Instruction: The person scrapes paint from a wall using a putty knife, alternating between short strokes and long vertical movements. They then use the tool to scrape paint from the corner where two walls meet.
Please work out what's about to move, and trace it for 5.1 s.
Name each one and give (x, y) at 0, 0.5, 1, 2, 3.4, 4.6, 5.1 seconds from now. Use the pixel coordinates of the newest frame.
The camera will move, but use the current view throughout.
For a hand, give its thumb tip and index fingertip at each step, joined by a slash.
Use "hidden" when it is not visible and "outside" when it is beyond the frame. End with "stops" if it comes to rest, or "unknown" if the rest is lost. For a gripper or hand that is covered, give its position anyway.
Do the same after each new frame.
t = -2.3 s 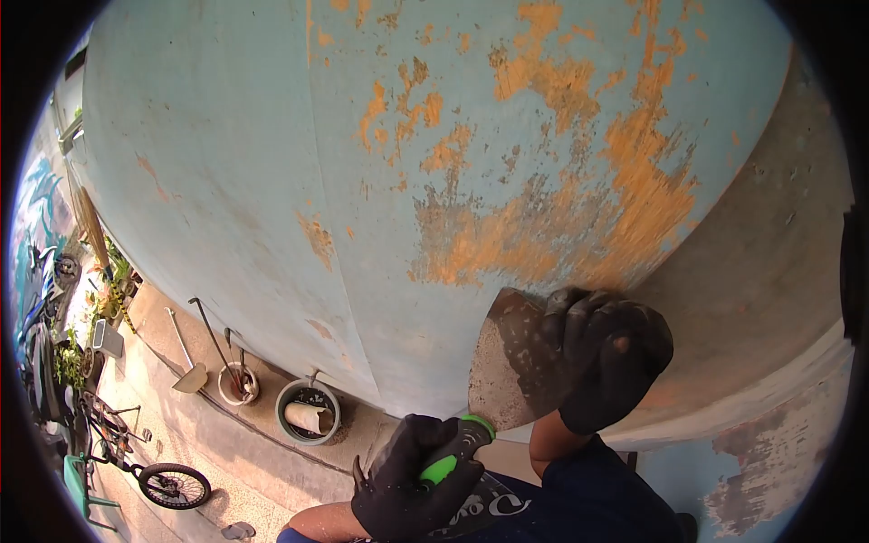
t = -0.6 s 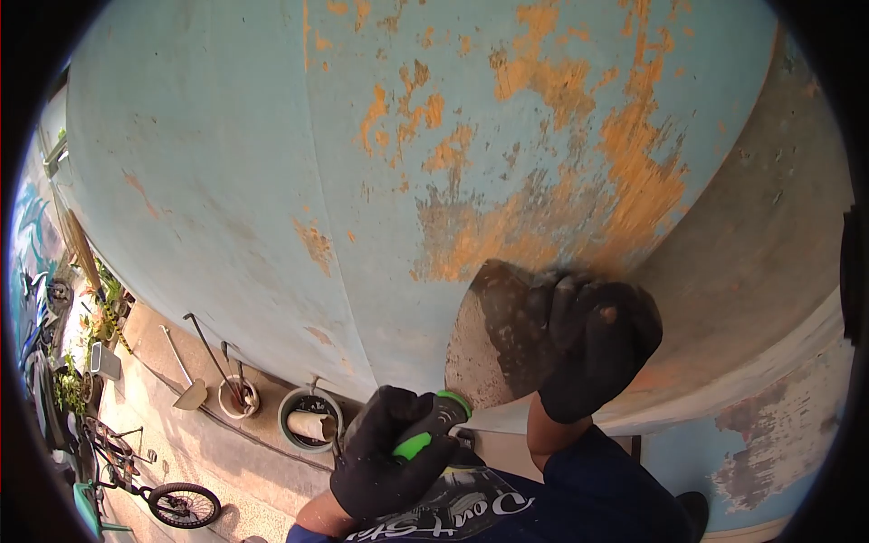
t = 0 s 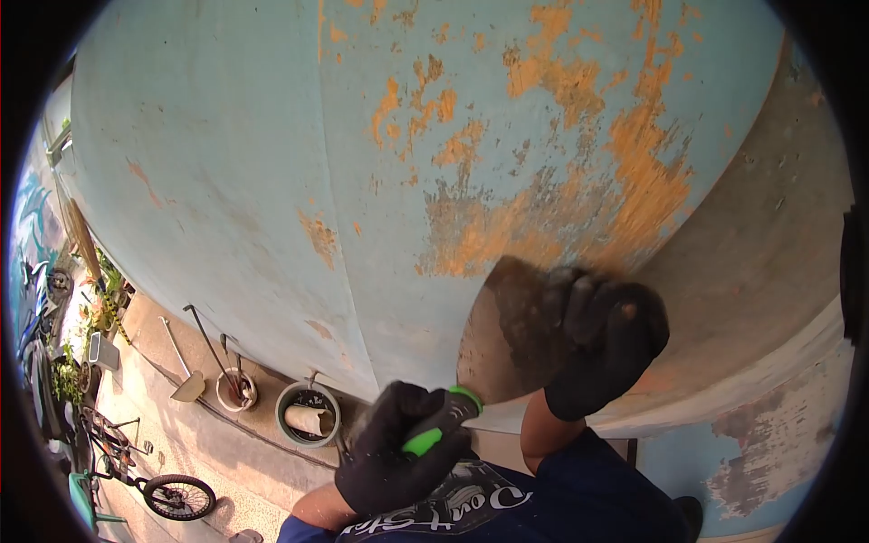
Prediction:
putty knife with green and black handle: (487, 369) (479, 370) (476, 367) (504, 382) (553, 352) (538, 404) (697, 251)
left hand: (462, 442)/(435, 413) (456, 442)/(430, 410) (455, 434)/(429, 407) (463, 427)/(463, 409) (505, 396)/(500, 397) (549, 437)/(559, 418) (666, 347)/(696, 311)
right hand: (623, 299)/(595, 325) (615, 295)/(591, 327) (601, 298)/(575, 325) (664, 405)/(604, 363) (708, 331)/(658, 353) (507, 456)/(527, 424) (631, 373)/(670, 316)

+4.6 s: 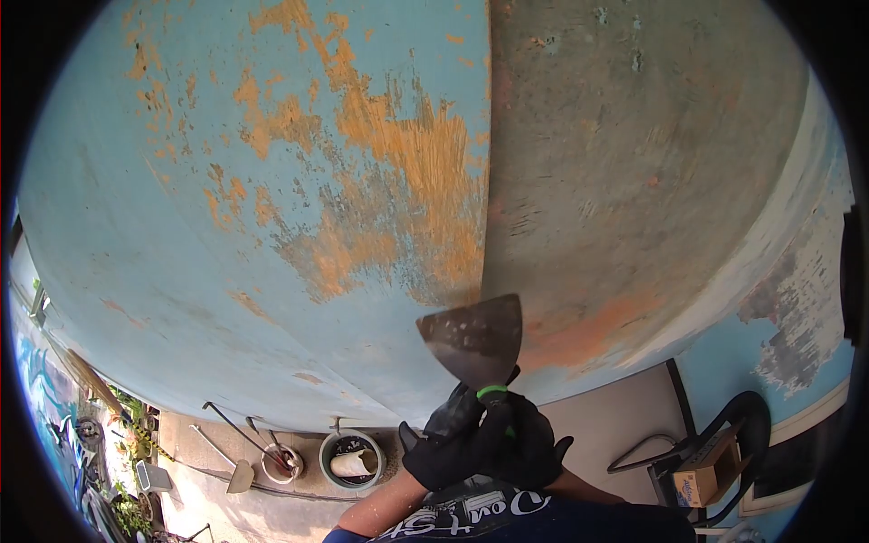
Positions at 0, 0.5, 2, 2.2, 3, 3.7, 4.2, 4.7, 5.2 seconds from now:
putty knife with green and black handle: (487, 376) (507, 173) (525, 265) outside (464, 312) outside (477, 277) (482, 255) (472, 267)
left hand: (502, 405)/(511, 384) (520, 285)/(533, 234) (477, 502)/(479, 484) (451, 509)/(455, 492) (375, 492)/(386, 477) (384, 485)/(397, 473) (380, 492)/(394, 482) (398, 485)/(409, 474) (383, 493)/(396, 483)
right hand: (481, 434)/(490, 398) (503, 324)/(521, 250) (530, 306)/(560, 221) (538, 73)/outside (466, 364)/(485, 276) (419, 49)/outside (472, 322)/(517, 218) (472, 319)/(508, 211) (456, 329)/(492, 227)

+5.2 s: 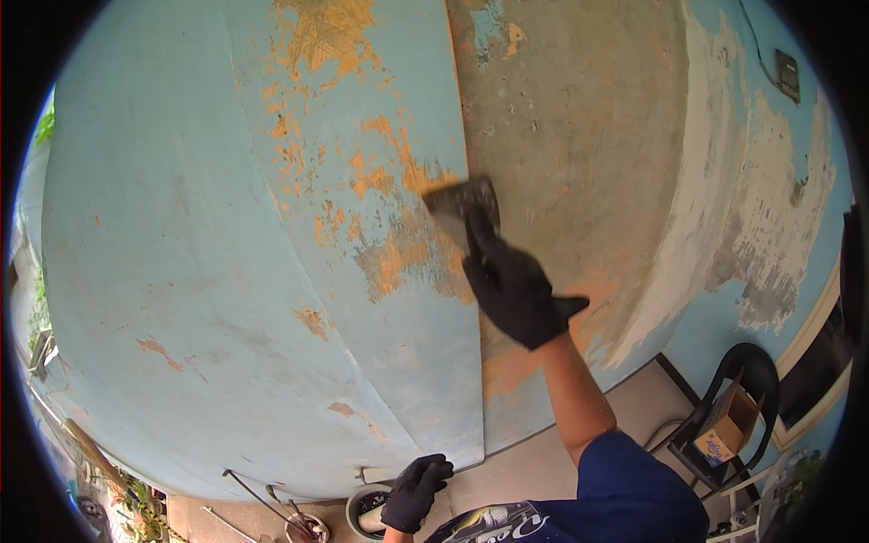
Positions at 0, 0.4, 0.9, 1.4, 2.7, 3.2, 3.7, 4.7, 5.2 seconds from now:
putty knife with green and black handle: (474, 232) (468, 265) (461, 194) (452, 98) outside outside outside (442, 44) outside
right hand: (472, 269)/(479, 212) (466, 280)/(476, 226) (458, 217)/(469, 158) (444, 154)/(456, 93) outside outside outside (442, 53)/(435, 15) (423, 9)/outside

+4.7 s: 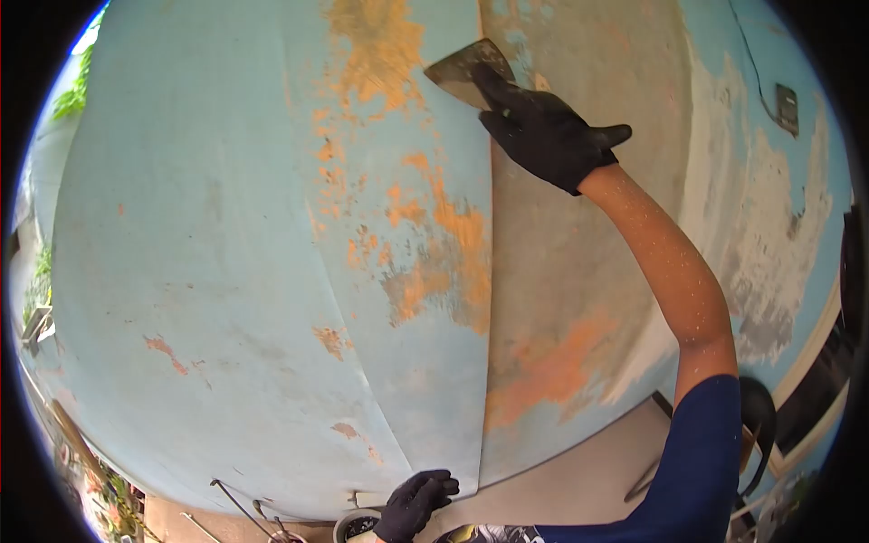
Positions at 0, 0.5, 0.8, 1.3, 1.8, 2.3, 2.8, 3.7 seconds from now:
putty knife with green and black handle: (486, 91) (476, 34) outside outside outside outside outside (499, 454)
left hand: (434, 480)/(448, 474) (424, 477)/(439, 472) (416, 474)/(430, 467) (397, 477)/(411, 470) (384, 467)/(397, 458) (383, 459)/(397, 452) (389, 470)/(403, 464) (502, 471)/(505, 460)
right hand: (487, 100)/(482, 62) (474, 56)/(471, 23) (452, 19)/(458, 5) outside outside outside outside (507, 470)/(510, 428)

